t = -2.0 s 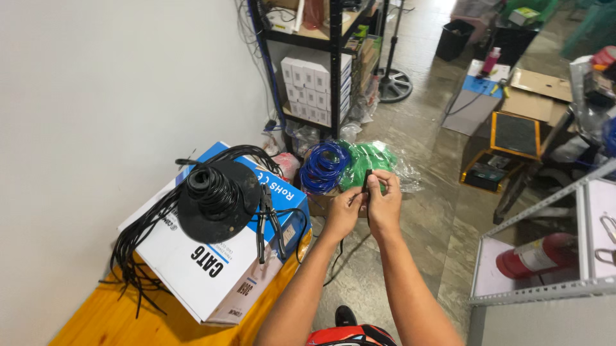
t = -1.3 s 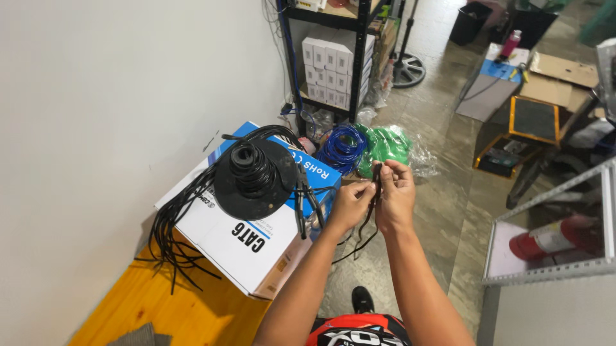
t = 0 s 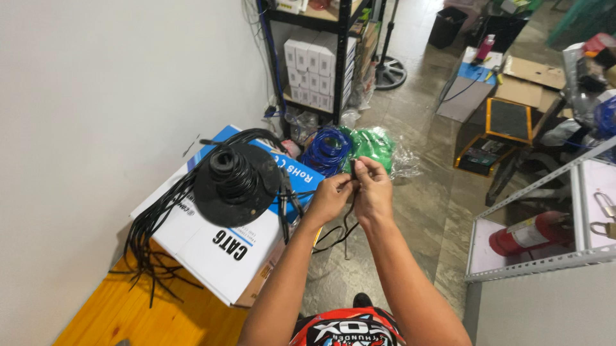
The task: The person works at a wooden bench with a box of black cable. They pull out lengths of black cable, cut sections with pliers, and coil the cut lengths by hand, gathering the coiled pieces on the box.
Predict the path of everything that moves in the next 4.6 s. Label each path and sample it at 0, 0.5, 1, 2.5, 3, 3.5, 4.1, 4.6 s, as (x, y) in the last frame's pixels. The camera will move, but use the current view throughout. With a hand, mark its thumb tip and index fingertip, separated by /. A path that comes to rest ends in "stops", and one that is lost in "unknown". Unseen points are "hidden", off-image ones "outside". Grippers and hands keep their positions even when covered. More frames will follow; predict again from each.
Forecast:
length of black cable: (352, 190) (338, 167) (313, 141) (207, 165) (187, 170) (158, 202) (203, 263) (285, 165)
left hand: (354, 184)/(357, 183) (325, 125)/(333, 130) (226, 45)/(236, 47) unknown
right hand: (361, 163)/(362, 158) (351, 155)/(340, 156) (369, 190)/(356, 199) (410, 161)/(409, 172) (362, 135)/(363, 131) (337, 136)/(334, 132) (331, 139)/(329, 132) (304, 152)/(300, 145)

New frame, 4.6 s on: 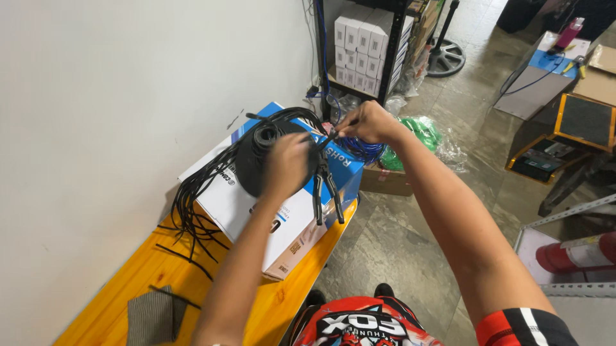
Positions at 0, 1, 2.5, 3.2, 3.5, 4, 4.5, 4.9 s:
black-handled pliers: (323, 183) (332, 191) (337, 215) (367, 203) stops
length of black cable: (322, 146) (264, 232) (246, 269) stops
left hand: (297, 151)/(301, 145) (338, 150)/(342, 155) (344, 158)/(348, 166) (351, 168)/(359, 168) (352, 168)/(357, 165) (351, 172)/(358, 174) stops
right hand: (342, 135)/(339, 127) (334, 200)/(334, 204) (347, 239)/(329, 215) (368, 226)/(364, 206) stops

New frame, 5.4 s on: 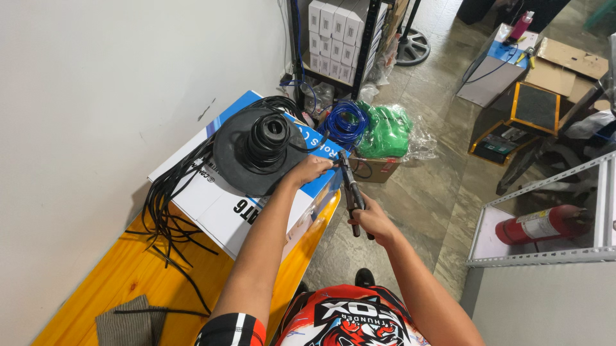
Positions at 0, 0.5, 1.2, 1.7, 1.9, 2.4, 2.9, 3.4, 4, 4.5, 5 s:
black-handled pliers: (351, 190) (352, 190) (351, 189) (352, 190) (352, 190) (352, 190) (352, 191) (355, 192) (362, 202) (359, 206) (354, 201)
length of black cable: (233, 271) (233, 270) (233, 271) (233, 271) (233, 271) (233, 270) (234, 271) (234, 273) (210, 313) (213, 315) (215, 315)
right hand: (354, 214)/(345, 198) (353, 214)/(345, 194) (351, 216)/(346, 192) (353, 215)/(347, 192) (351, 211)/(351, 206) (347, 205)/(349, 202) (344, 199)/(347, 203) (347, 196)/(344, 199) (356, 203)/(348, 197) (352, 222)/(341, 202) (344, 216)/(338, 203)

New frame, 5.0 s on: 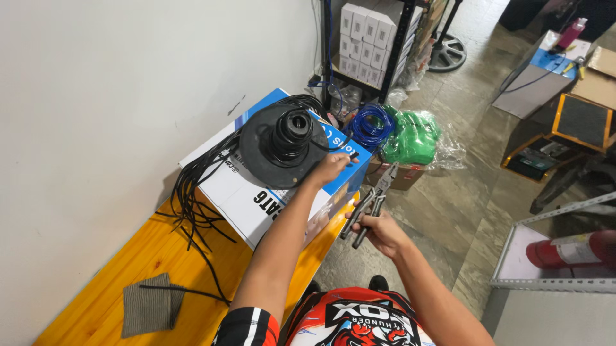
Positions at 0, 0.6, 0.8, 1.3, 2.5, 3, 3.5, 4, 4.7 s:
black-handled pliers: (372, 204) (357, 187) (360, 183) (348, 169) (346, 164) stops
length of black cable: (227, 300) (228, 303) (227, 301) (230, 300) (331, 230) (325, 233) (325, 232) (330, 229) (335, 229)
left hand: (354, 158)/(361, 161) (360, 178)/(361, 176) (352, 164)/(352, 170) (333, 150)/(338, 155) (352, 162)/(353, 165) (346, 157)/(349, 159) (332, 155)/(333, 157) stops
right hand: (360, 217)/(355, 204) (351, 201)/(344, 188) (358, 196)/(354, 182) (346, 166)/(346, 176) (356, 153)/(352, 148) (349, 153)/(351, 156) (346, 150)/(347, 148) (331, 161)/(336, 160) (341, 159)/(340, 157)

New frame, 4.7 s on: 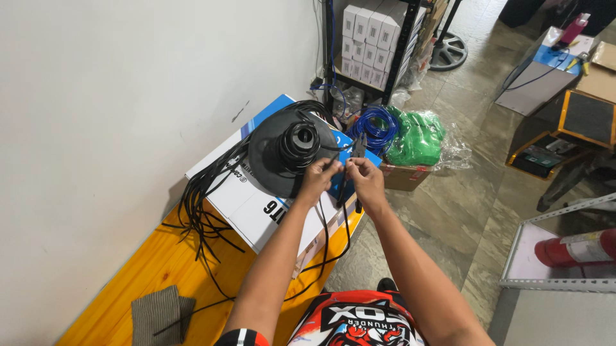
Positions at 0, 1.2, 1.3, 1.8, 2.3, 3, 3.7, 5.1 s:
length of black cable: (345, 235) (349, 247) stops
right hand: (349, 164)/(347, 161) (345, 174)/(350, 167) (344, 173)/(350, 167) (345, 175)/(351, 169) (347, 174)/(352, 169) (348, 173)/(353, 169) (342, 171)/(344, 177) (343, 178)/(347, 174)

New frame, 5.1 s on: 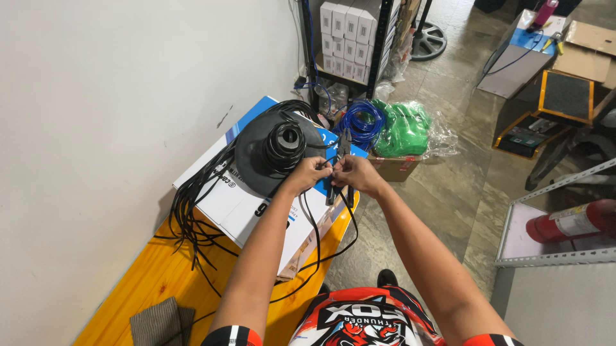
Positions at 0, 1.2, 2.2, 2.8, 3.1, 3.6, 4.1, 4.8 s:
left hand: (332, 171)/(331, 170) (332, 173)/(331, 174) (334, 164)/(335, 169) (331, 153)/(332, 158) (330, 151)/(333, 156) (333, 156)/(338, 148) (331, 158)/(335, 157) (332, 166)/(335, 167)
right hand: (334, 174)/(337, 170) (333, 177)/(340, 172) (336, 170)/(338, 169) (345, 168)/(349, 170) (338, 172)/(350, 161) (339, 153)/(342, 151) (337, 159)/(340, 156) (334, 169)/(337, 165)

